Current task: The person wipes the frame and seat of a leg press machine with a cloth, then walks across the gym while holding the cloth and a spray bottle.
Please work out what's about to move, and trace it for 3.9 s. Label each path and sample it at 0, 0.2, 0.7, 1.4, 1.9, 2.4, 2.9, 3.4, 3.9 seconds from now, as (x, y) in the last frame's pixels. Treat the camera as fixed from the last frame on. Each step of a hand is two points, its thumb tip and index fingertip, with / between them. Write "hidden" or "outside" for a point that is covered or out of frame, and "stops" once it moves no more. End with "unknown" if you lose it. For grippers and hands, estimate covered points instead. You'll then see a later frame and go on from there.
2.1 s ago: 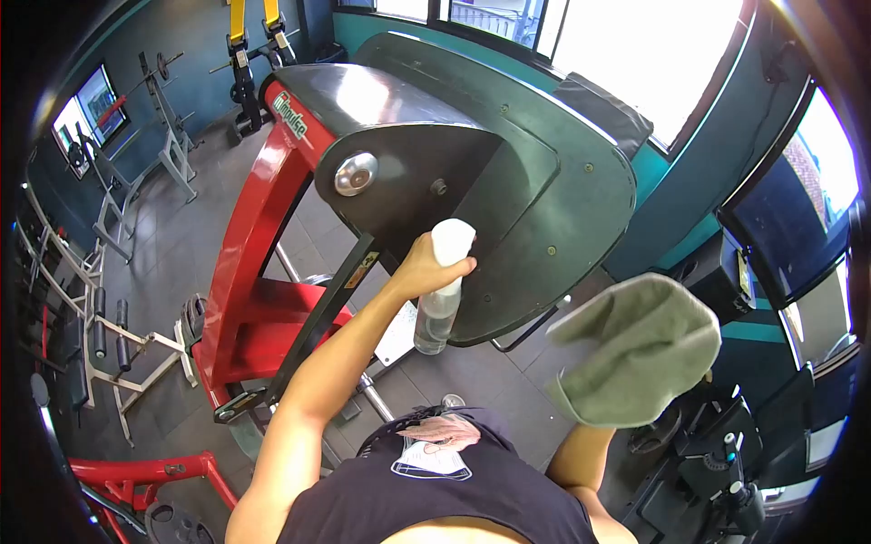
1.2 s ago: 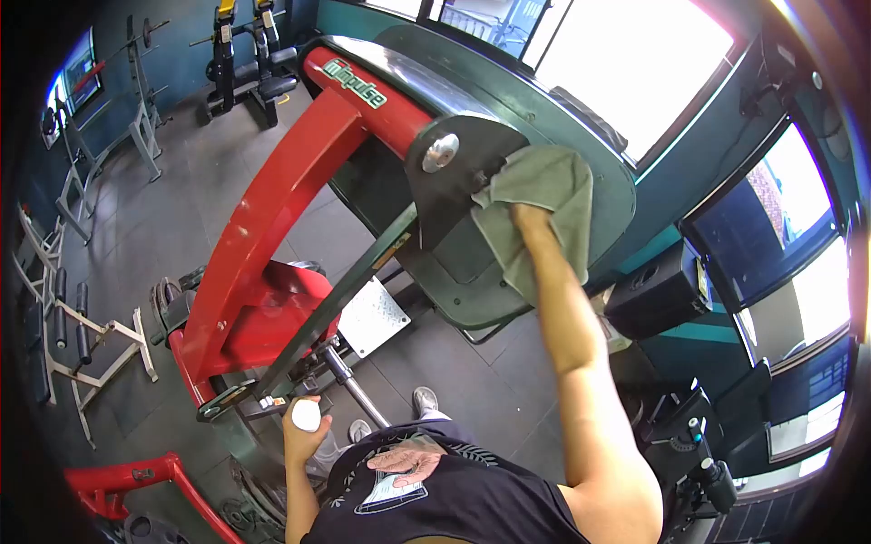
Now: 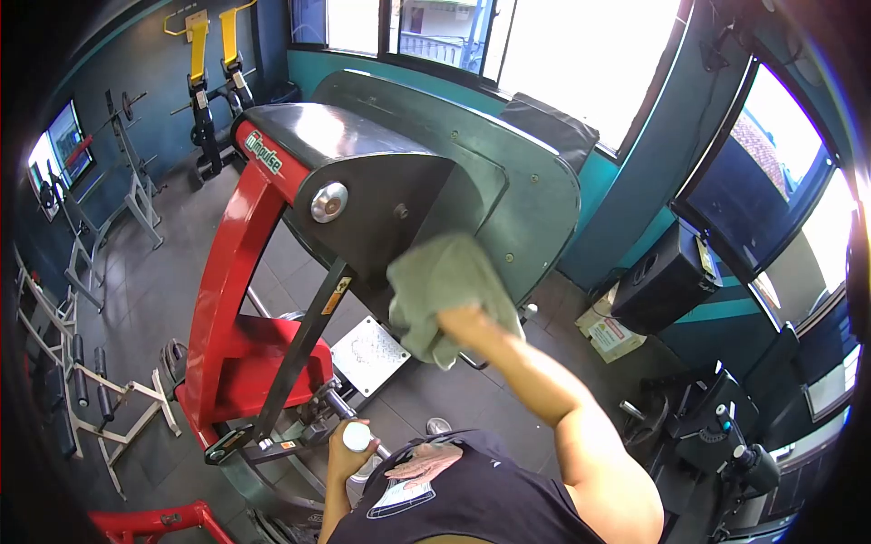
clear spray bottle with white top: (358, 442) (366, 442) (370, 442) (378, 436) (381, 441) (388, 463) (348, 476) (340, 477) (356, 450)
green cleaning cloth: (449, 292) (492, 220) (531, 209) (422, 336) (377, 301) (377, 309) (423, 370) (412, 338) (439, 331)
left hand: (379, 442)/(366, 426) (387, 443)/(375, 426) (393, 441)/(381, 423) (400, 439)/(391, 419) (403, 445)/(392, 425) (404, 464)/(392, 444) (366, 483)/(357, 460) (359, 481)/(347, 459) (376, 455)/(369, 432)
right hand: (425, 291)/(427, 276) (475, 220)/(476, 197) (528, 182)/(542, 166) (398, 351)/(394, 334) (342, 298)/(341, 286) (345, 309)/(345, 299) (410, 367)/(411, 353) (385, 340)/(386, 335) (438, 342)/(433, 319)

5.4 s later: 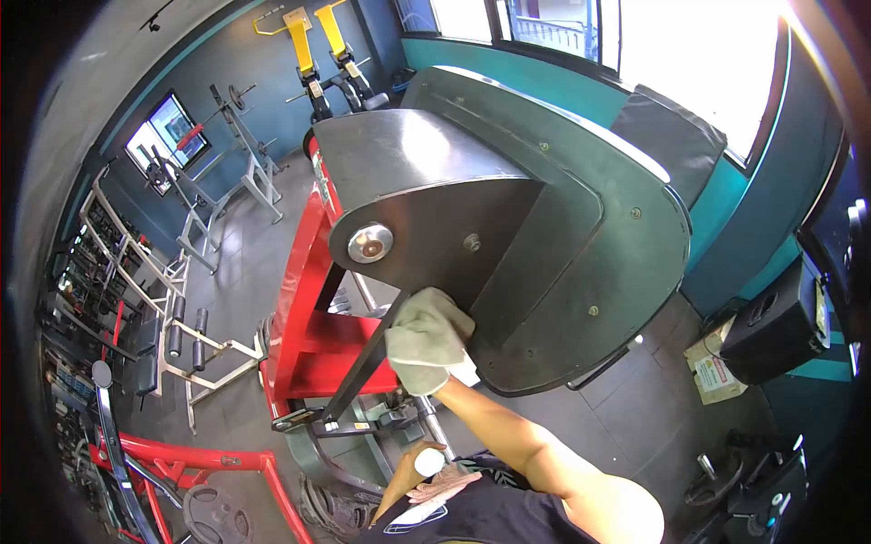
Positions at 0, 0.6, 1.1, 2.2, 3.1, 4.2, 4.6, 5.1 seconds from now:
clear spray bottle with white top: (429, 464) (413, 462) (405, 455) (362, 473) (356, 505) (331, 495) (341, 484) (371, 475)
green cleaning cloth: (427, 339) (477, 152) (389, 119) (482, 216) (381, 361) (368, 358) (434, 417) (546, 238)
left hand: (445, 465)/(443, 448) (435, 467)/(424, 448) (426, 455)/(409, 438) (378, 479)/(370, 460) (369, 504)/(353, 490) (342, 501)/(334, 484) (353, 492)/(347, 473) (386, 485)/(385, 464)
right hand: (379, 353)/(375, 347) (415, 145)/(420, 141) (360, 115)/(358, 119) (471, 226)/(481, 201) (361, 359)/(367, 354) (377, 369)/(357, 349) (464, 392)/(451, 381) (481, 242)/(500, 231)

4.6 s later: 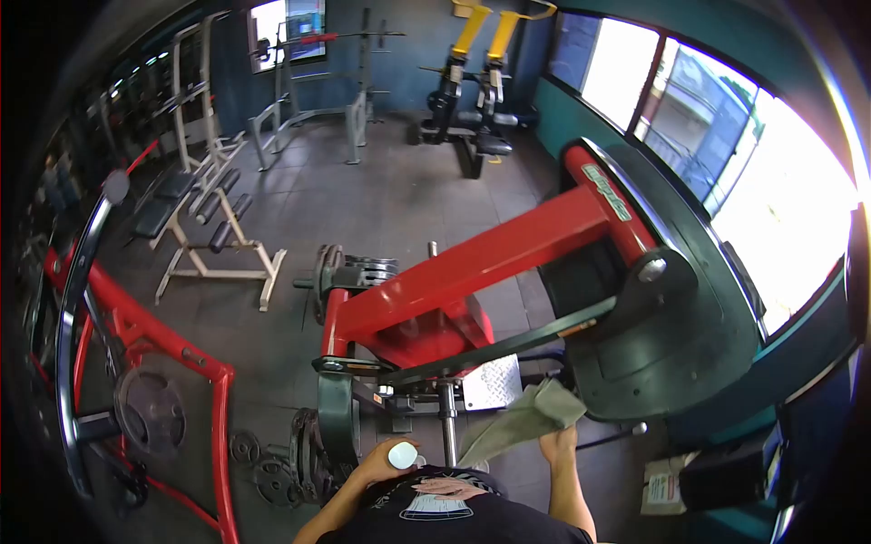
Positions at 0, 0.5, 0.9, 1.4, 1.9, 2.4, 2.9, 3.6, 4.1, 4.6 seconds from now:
clear spray bottle with white top: (403, 457) (454, 457) (468, 457) (493, 452) (493, 445) (476, 462) (464, 452) (467, 449) (480, 454) (495, 453)
green cleaning cloth: (528, 419) (691, 320) (616, 353) (662, 285) (644, 206) (595, 150) (656, 221) (682, 306) (683, 290) (688, 284)
left hand: (415, 469)/(416, 447) (465, 470)/(473, 450) (478, 464)/(484, 447) (506, 460)/(507, 441) (509, 458)/(505, 437) (491, 469)/(482, 450) (471, 466)/(474, 443) (469, 461)/(480, 440) (486, 461)/(493, 442) (499, 462)/(510, 442)
right hand: (571, 405)/(559, 394) (663, 302)/(662, 301) (586, 351)/(607, 331) (643, 275)/(651, 259) (618, 201)/(621, 202) (579, 154)/(586, 150) (659, 226)/(652, 223) (674, 280)/(669, 276) (669, 265)/(667, 262) (671, 263)/(673, 259)

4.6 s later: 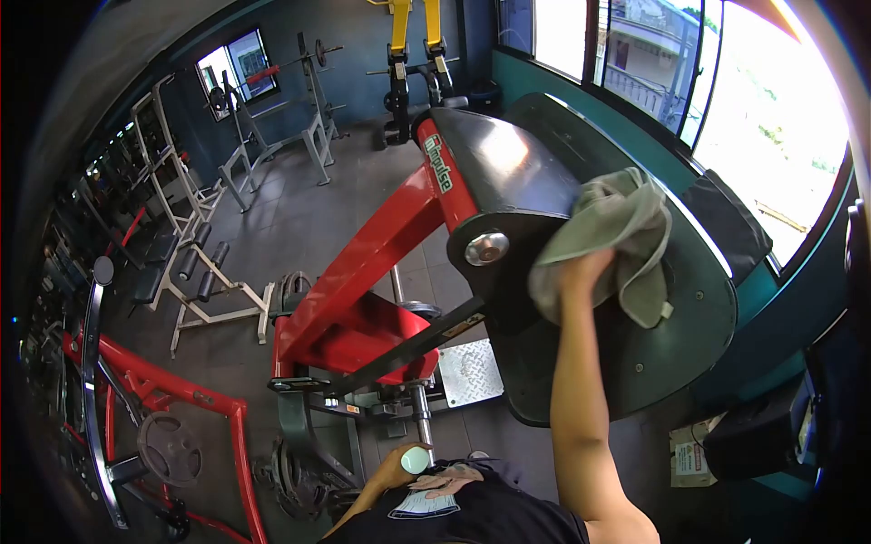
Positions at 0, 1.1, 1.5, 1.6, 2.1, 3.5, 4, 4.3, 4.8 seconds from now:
clear spray bottle with white top: (415, 461) (424, 466) (417, 466) (419, 465) (427, 461) (385, 463) (350, 471) (333, 476) (311, 487)
green cleaning cloth: (610, 243) (516, 271) (546, 265) (532, 259) (529, 231) (569, 264) (477, 340) (467, 256) (421, 312)
left hand: (422, 470)/(430, 449) (432, 471)/(437, 454) (428, 470)/(431, 454) (427, 470)/(432, 454) (434, 466)/(439, 448) (403, 471)/(394, 449) (368, 477)/(358, 456) (349, 482)/(340, 461) (323, 492)/(312, 473)
right hand: (571, 222)/(583, 215) (514, 241)/(535, 213) (507, 236)/(527, 206) (533, 218)/(550, 189) (538, 181)/(549, 149) (535, 246)/(561, 225) (446, 306)/(456, 251) (427, 223)/(436, 180) (388, 277)/(392, 245)

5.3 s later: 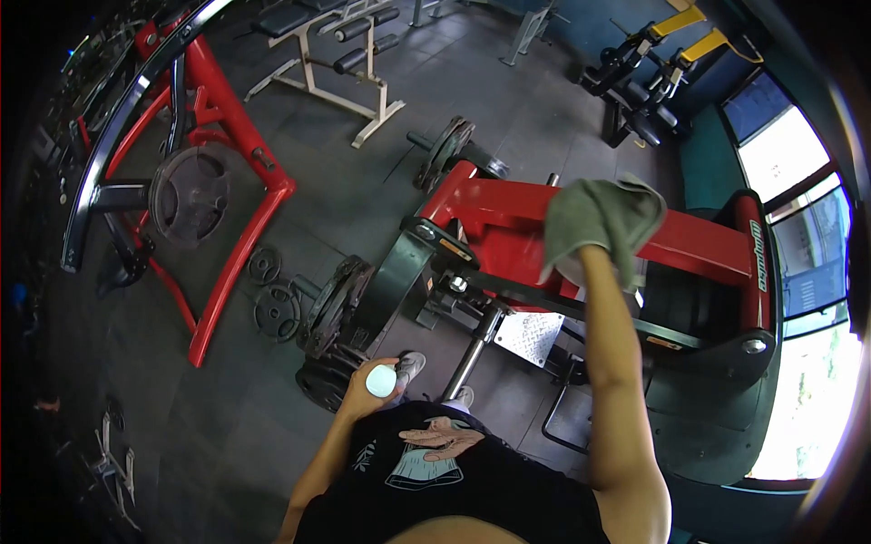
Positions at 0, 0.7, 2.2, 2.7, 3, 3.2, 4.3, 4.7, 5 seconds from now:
clear spray bottle with white top: (382, 382) (367, 379) (463, 351) (497, 364) (511, 386) (512, 394) (510, 356) stops
green cleaning cloth: (600, 226) (419, 262) (752, 363) (772, 286) (767, 261) (769, 288) outside (718, 430) (621, 395)
left hand: (402, 392)/(396, 364) (387, 389)/(379, 362) (479, 373)/(492, 346) (520, 376)/(523, 347) (533, 390)/(534, 361) (533, 399)/(534, 372) (504, 374)/(528, 357) (506, 371)/(527, 355) (512, 372)/(533, 358)
right hand: (563, 205)/(568, 186) (400, 281)/(398, 269) (762, 319)/(763, 317) (762, 252)/(762, 245) (760, 245)/(760, 236) (762, 267)/(763, 260) (729, 487)/(736, 489) (728, 403)/(742, 408) (623, 375)/(634, 369)

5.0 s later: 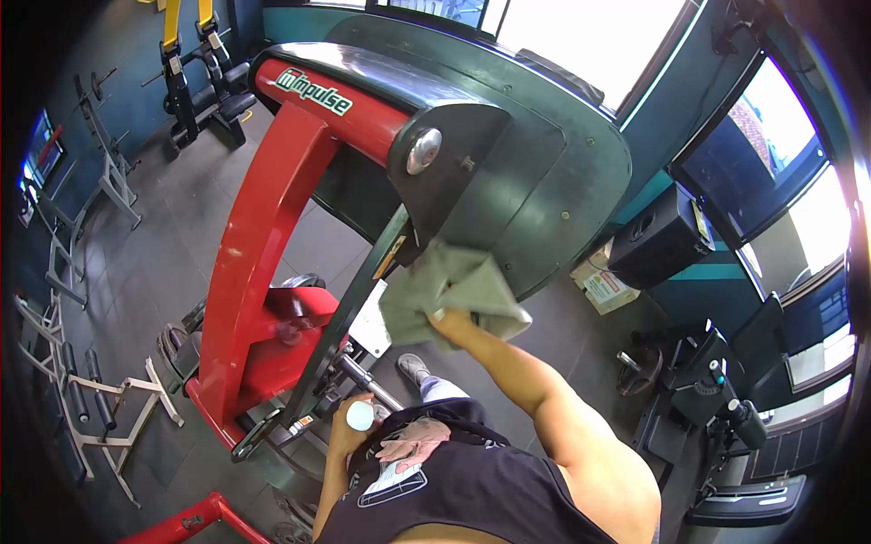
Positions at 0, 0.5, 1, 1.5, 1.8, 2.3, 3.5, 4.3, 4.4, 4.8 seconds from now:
clear spray bottle with white top: (362, 418) (361, 423) (363, 395) (365, 371) (365, 365) (362, 372) (381, 362) (373, 363) (369, 370) (336, 428)
green cleaning cloth: (449, 292) (451, 299) (533, 186) (598, 181) (565, 206) (606, 160) (392, 49) (475, 73) (487, 81) outside
left hand: (380, 424)/(371, 399) (378, 431)/(367, 407) (381, 406)/(374, 379) (383, 383)/(377, 356) (383, 380)/(378, 352) (380, 383)/(375, 357) (398, 356)/(375, 343) (391, 368)/(374, 345) (384, 378)/(368, 355) (355, 427)/(335, 408)
right hand: (426, 287)/(424, 268) (437, 307)/(438, 281) (527, 153)/(550, 133) (588, 164)/(622, 147) (566, 196)/(600, 165) (596, 137)/(607, 116) (373, 49)/(354, 41) (464, 73)/(449, 43) (488, 83)/(467, 59) (555, 5)/(551, 7)

